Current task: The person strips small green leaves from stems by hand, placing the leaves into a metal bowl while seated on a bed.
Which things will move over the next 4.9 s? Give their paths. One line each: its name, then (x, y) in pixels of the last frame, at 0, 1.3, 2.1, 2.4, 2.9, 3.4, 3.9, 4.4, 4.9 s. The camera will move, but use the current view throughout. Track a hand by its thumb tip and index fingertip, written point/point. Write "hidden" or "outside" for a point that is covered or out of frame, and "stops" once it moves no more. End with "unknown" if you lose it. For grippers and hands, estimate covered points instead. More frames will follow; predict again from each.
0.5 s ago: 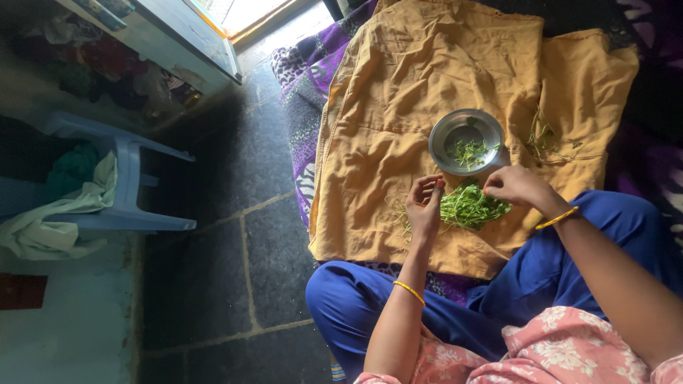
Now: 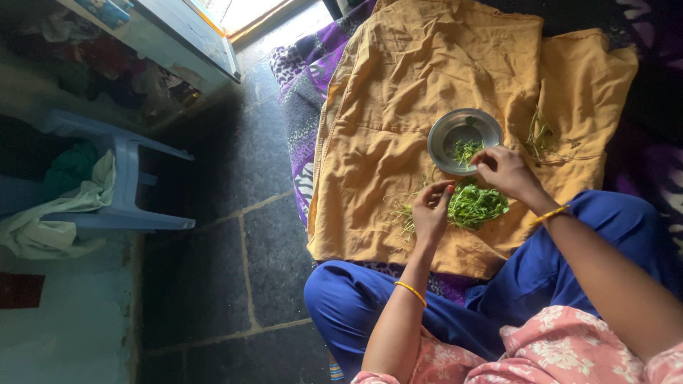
thin green leafy sprig: (458, 179) (449, 187) (451, 179) (455, 183) (457, 183) (449, 186) stops
right hand: (478, 166)/(475, 162) (458, 185)/(455, 181) (464, 179)/(463, 175) (476, 168)/(475, 163) (466, 169)/(463, 165) (457, 184)/(454, 180) (455, 186)/(454, 183) stops

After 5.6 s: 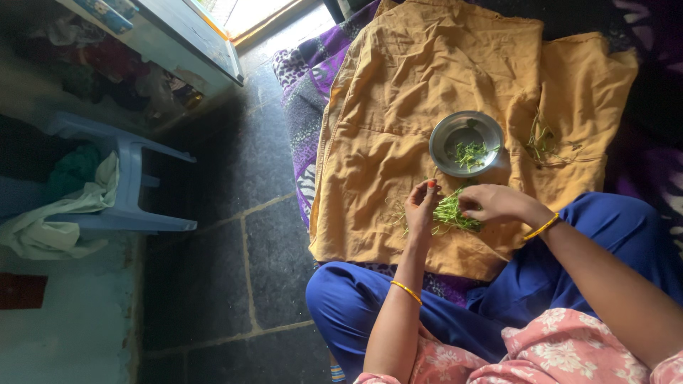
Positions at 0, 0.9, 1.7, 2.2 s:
thin green leafy sprig: (457, 205) (449, 196) (453, 191) (454, 191)
left hand: (431, 184)/(434, 182) (453, 194)/(440, 180) (451, 192)/(449, 190) (450, 192)/(447, 191)
right hand: (464, 216)/(463, 209) (457, 202)/(454, 191) (459, 192)/(457, 185) (460, 187)/(457, 176)

